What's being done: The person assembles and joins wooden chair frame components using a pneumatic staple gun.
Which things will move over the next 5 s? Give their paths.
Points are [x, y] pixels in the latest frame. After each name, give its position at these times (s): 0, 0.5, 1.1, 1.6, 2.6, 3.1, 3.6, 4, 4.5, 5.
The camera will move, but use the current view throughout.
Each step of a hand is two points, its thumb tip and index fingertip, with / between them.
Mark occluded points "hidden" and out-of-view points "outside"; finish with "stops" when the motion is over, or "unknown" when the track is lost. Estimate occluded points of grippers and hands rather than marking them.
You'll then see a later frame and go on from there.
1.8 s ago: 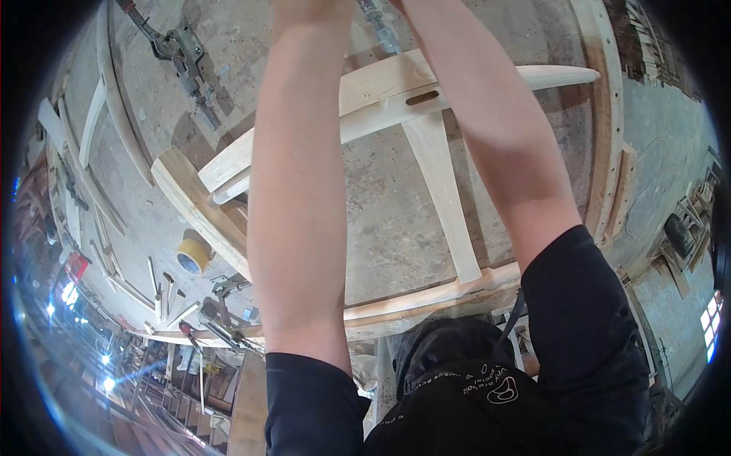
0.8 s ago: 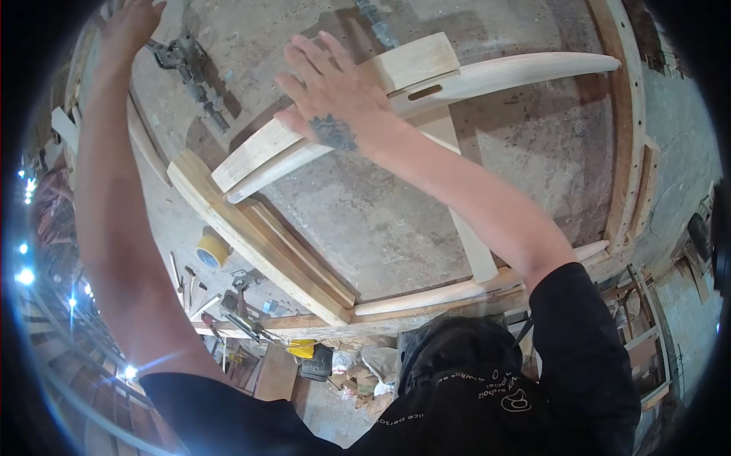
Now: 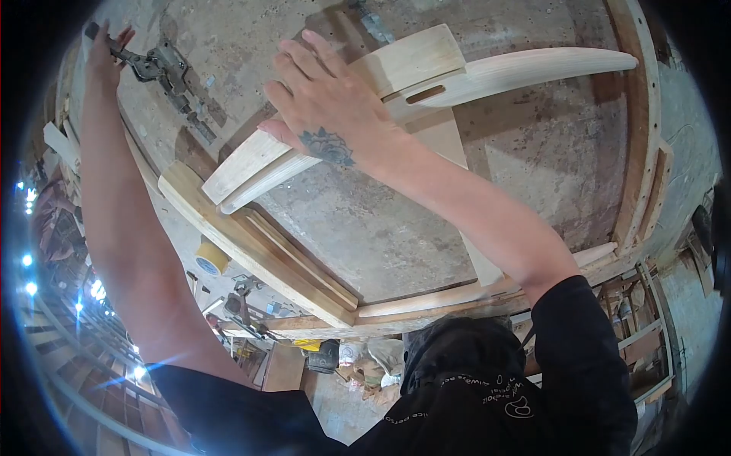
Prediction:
yellow pneumatic staple gun: [239, 311] [239, 311] [239, 311] [239, 319] [317, 344] [474, 307] [478, 304] [477, 308] [445, 290] [409, 188]
metal toggle clamp: [167, 68] [165, 87] [178, 88] stops
right hand: [267, 123]/[282, 83] [267, 122]/[282, 79] [270, 115]/[281, 85] [468, 310]/[480, 301] [516, 323]/[512, 324] [506, 334]/[474, 334] [510, 322]/[480, 324] [503, 321]/[476, 327] [524, 314]/[519, 312] [535, 290]/[538, 292]

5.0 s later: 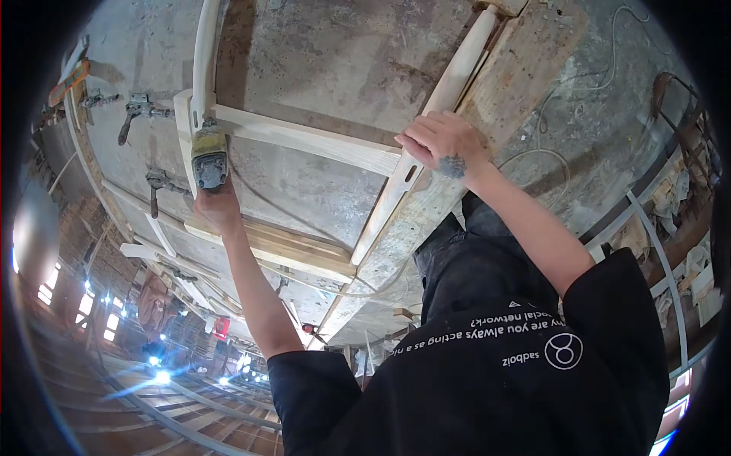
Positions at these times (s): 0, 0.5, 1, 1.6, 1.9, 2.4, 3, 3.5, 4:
yellow pneumatic staple gun: [210, 160] [216, 162] [210, 165] [289, 313] [306, 322] [311, 307] stops
thick wooden beam: [268, 253] [268, 253] [268, 253] [268, 253] [268, 253] [268, 253] [268, 253] [262, 247] [266, 303]
left hand: [222, 170]/[210, 170] [226, 174]/[214, 176] [223, 179]/[209, 181] [297, 313]/[295, 314] [315, 329]/[305, 325] [317, 305]/[303, 308] [261, 310]/[272, 308] [296, 265]/[278, 269] [291, 325]/[278, 320]
right hand: [403, 140]/[415, 140] [404, 139]/[415, 140] [404, 143]/[421, 145] [362, 223]/[361, 220] [352, 218]/[351, 214] [356, 221]/[357, 217] [358, 221]/[356, 217] [358, 219]/[358, 216] [343, 229]/[341, 223]

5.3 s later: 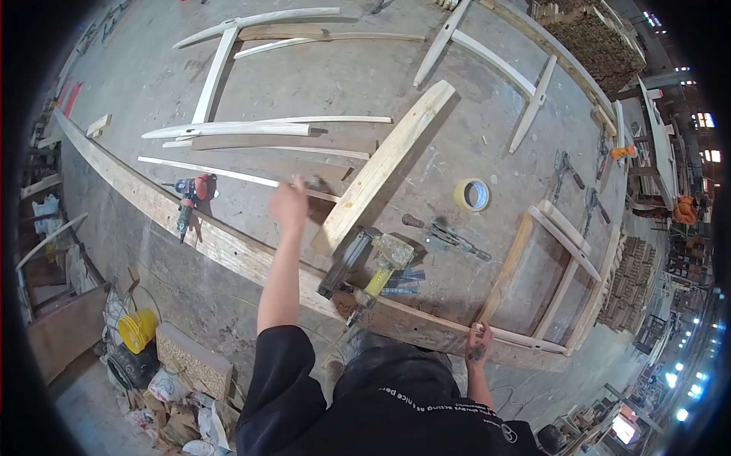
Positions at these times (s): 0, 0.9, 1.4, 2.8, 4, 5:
yellow pneumatic staple gun: [375, 271] [375, 271] [375, 271] [381, 265] [455, 330] [486, 274]
thin wooden strip: [240, 177] [497, 210] [512, 256] [501, 269] [490, 286] [513, 254]
left hand: [309, 181]/[297, 186] [461, 279]/[466, 281] [497, 284]/[496, 285] [397, 274]/[387, 255] [462, 317]/[461, 328] [491, 269]/[491, 288]
right hand: [470, 331]/[483, 322] [505, 319]/[509, 309] [515, 334]/[516, 327] [484, 320]/[478, 312] [485, 318]/[480, 309] [501, 252]/[508, 253]

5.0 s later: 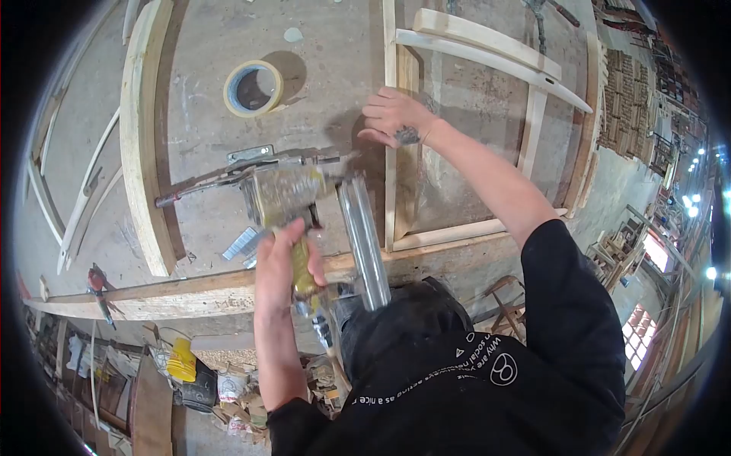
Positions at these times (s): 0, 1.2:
yellow pneumatic staple gun: [303, 222] [290, 97]
thin wooden strip: [391, 125] [391, 144]
left hand: [296, 217]/[309, 254] [239, 94]/[280, 114]

